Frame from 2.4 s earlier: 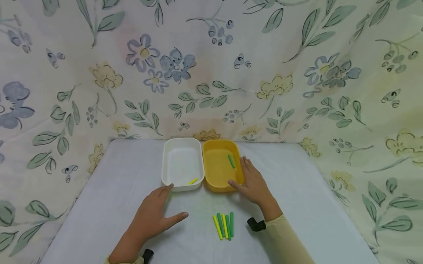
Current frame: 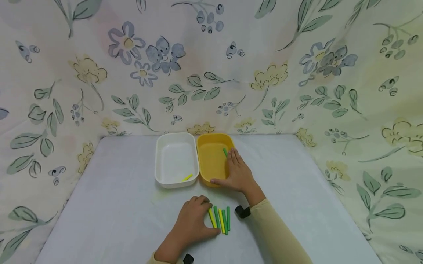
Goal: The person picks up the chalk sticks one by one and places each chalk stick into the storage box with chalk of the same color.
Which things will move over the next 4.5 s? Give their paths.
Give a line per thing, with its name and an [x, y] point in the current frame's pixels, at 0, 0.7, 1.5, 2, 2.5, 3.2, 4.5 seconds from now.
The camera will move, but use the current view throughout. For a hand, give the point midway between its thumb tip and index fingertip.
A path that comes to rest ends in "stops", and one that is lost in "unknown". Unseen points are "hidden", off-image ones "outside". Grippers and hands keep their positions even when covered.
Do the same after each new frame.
green chalk stick: [217, 217] [217, 217] [217, 217] [216, 214] [213, 208] [208, 201] [206, 193]
left hand: [216, 220] [213, 216] [219, 220] [218, 216] [214, 211] [210, 203] [208, 193]

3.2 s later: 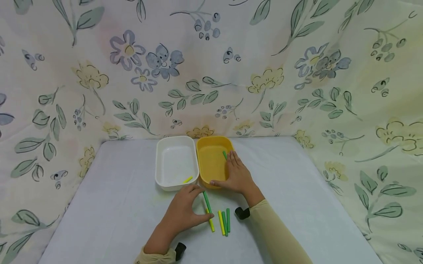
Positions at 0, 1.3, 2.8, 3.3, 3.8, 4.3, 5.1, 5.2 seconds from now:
green chalk stick: [208, 202] [205, 195] [206, 177] [207, 173] [206, 170] [207, 169] [211, 172] [211, 172]
left hand: [209, 204] [207, 194] [207, 177] [207, 172] [206, 169] stops

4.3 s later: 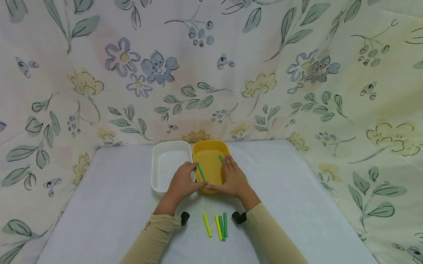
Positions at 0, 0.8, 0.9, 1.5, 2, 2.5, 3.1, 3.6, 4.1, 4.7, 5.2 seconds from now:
left hand: [202, 174] [200, 172] [200, 173] [208, 197] [218, 215] [224, 220] [227, 225] [227, 227] [227, 225] stops

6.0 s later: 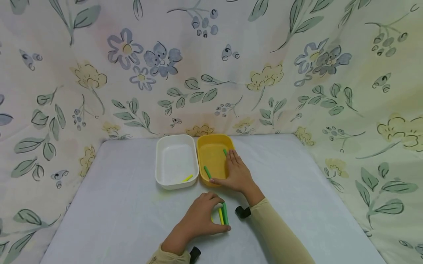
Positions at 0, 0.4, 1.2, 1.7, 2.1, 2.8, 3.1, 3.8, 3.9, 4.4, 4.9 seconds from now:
green chalk stick: [225, 213] [221, 211] [213, 204] [208, 199] [206, 195] [203, 188] [202, 184] [201, 176] [200, 175] [199, 170] [202, 168]
left hand: [227, 217] [223, 214] [214, 206] [210, 201] [207, 197] [205, 190] [204, 186] [202, 177] [201, 176] [200, 172] [202, 170]

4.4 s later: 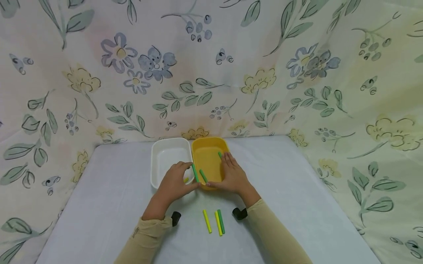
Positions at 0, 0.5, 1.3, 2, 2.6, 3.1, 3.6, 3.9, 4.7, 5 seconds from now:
left hand: [196, 174] [198, 172] [200, 173] [197, 174] [199, 182] [207, 195] [217, 210] [222, 218] [223, 225] [223, 225]

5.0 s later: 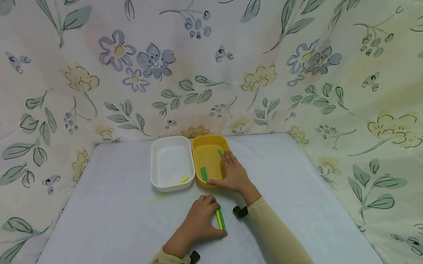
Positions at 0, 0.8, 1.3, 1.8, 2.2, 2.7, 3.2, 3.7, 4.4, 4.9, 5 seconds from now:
green chalk stick: [222, 219] [220, 204] [213, 195] [208, 193] [202, 189] [200, 185] [195, 175] [195, 171] stops
left hand: [224, 223] [223, 206] [215, 196] [210, 195] [204, 191] [200, 187] [195, 176] [195, 172] [199, 173] stops

